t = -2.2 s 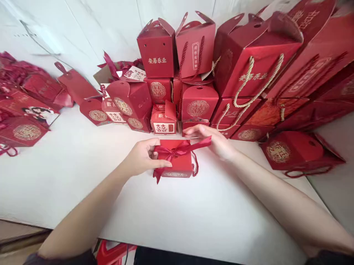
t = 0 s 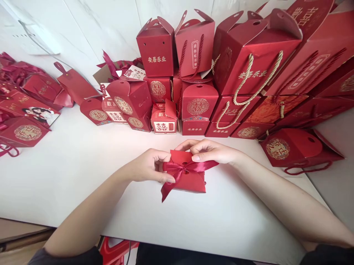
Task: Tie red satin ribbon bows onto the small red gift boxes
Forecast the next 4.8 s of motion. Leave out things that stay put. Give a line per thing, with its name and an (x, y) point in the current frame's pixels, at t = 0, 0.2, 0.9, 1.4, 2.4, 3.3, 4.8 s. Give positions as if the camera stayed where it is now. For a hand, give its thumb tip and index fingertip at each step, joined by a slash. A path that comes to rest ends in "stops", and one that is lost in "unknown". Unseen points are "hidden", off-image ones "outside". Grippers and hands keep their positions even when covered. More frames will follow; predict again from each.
small red gift box with satin bow: (185, 172) (185, 173) (183, 170) (182, 171) (182, 171) (178, 172) (179, 164)
left hand: (176, 182)/(166, 175) (175, 183)/(163, 175) (174, 174)/(170, 166) (175, 174)/(162, 165) (175, 174)/(163, 165) (169, 157)/(154, 165) (174, 168)/(166, 154)
right hand: (192, 160)/(203, 165) (192, 162)/(207, 163) (193, 151)/(192, 157) (189, 168)/(184, 167) (188, 172)/(183, 168) (191, 156)/(205, 172) (211, 169)/(210, 172)

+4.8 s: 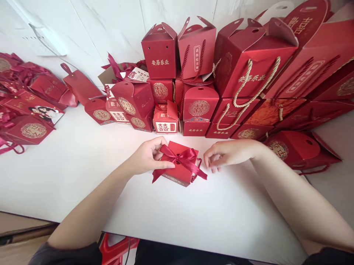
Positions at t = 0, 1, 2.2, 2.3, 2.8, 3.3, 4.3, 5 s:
small red gift box with satin bow: (180, 163) (184, 163) (180, 161) (179, 160) (171, 159) (176, 165) (176, 155) (64, 146)
left hand: (175, 166)/(167, 153) (181, 159)/(180, 160) (171, 149)/(160, 160) (170, 148)/(158, 158) (173, 154)/(157, 154) (176, 165)/(162, 158) (180, 164)/(167, 127) unknown
right hand: (211, 169)/(210, 172) (191, 145)/(196, 156) (169, 193)/(162, 182) (171, 191)/(160, 180) (177, 198)/(172, 202) (197, 149)/(201, 158) (203, 187)/(195, 184) (193, 175)/(191, 177)

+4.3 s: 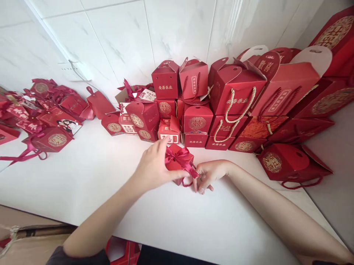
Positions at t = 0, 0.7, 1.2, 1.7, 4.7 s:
small red gift box with satin bow: (177, 162) (104, 151) (43, 142) stops
small red gift box with petal flaps: (143, 115) (143, 115) (142, 115) (164, 157) (176, 164)
right hand: (202, 195)/(196, 192) (194, 183)/(192, 185) (192, 180)/(191, 183) (193, 182)/(190, 182) (282, 107)/(255, 119)

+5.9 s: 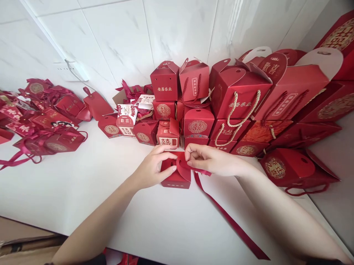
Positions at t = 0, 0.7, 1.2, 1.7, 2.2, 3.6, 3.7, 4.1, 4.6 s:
small red gift box with petal flaps: (176, 172) (177, 175) (181, 181) (183, 179) (183, 180) (180, 180) (180, 182) (181, 186) (186, 179)
long red satin ribbon: (204, 188) (200, 185) (194, 200) (196, 195) (197, 194) (199, 186) (199, 185) (196, 179) (192, 173)
left hand: (175, 167)/(180, 160) (170, 160)/(170, 163) (171, 169)/(179, 155) (169, 154)/(163, 168) (169, 151)/(169, 167) (173, 168)/(162, 169) unknown
right hand: (188, 163)/(190, 163) (184, 152)/(177, 149) (182, 159)/(186, 154) (183, 161)/(178, 164) (181, 161)/(176, 164) (195, 176)/(198, 168) (194, 174)/(195, 167) (192, 185)/(201, 177) (190, 168)/(200, 175)

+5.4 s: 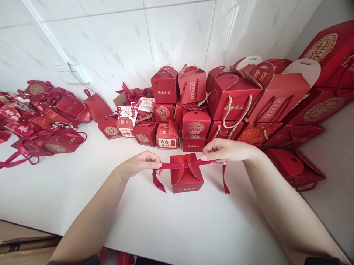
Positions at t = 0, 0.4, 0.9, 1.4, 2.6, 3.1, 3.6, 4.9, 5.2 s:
long red satin ribbon: (187, 164) (192, 158) (193, 117) (191, 118) (201, 123) (203, 123) (203, 123) (204, 118) (209, 115)
left hand: (163, 166)/(158, 174) (172, 143)/(168, 155) (183, 113)/(179, 102) (191, 105)/(189, 115) (203, 110)/(200, 113) (207, 114)/(204, 114) (205, 121)/(207, 121) (192, 176)/(186, 170) (193, 171)/(192, 164)
right hand: (202, 160)/(215, 163) (206, 140)/(209, 152) (209, 107)/(207, 103) (195, 108)/(196, 112) (211, 101)/(212, 107) (215, 97)/(214, 107) (210, 104)/(210, 111) (220, 87)/(227, 106) (229, 82)/(235, 99)

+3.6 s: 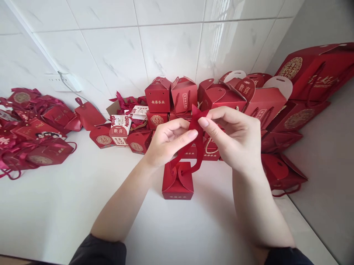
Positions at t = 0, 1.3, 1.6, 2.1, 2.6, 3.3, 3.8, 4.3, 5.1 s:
small red gift box with petal flaps: (178, 181) (181, 182) (184, 178) (184, 178) (184, 178) (184, 175) (187, 186) (187, 188) (190, 190)
long red satin ribbon: (196, 137) (198, 131) (202, 127) (199, 129) (201, 137) (210, 129) (211, 131) (198, 138) (181, 159)
left hand: (198, 134)/(200, 135) (188, 187)/(182, 180) (189, 181)/(188, 174) (183, 182)/(188, 167) (186, 183)/(188, 160) (187, 177)/(188, 173) (188, 180)/(191, 179) (191, 183)/(192, 181) (191, 186)/(191, 185)
right hand: (202, 121)/(203, 126) (210, 106)/(216, 125) (218, 102)/(223, 118) (212, 108)/(211, 117) (210, 120)/(213, 126) (228, 102)/(226, 115) (231, 104)/(233, 117) (210, 106)/(211, 117) (190, 139)/(188, 146)

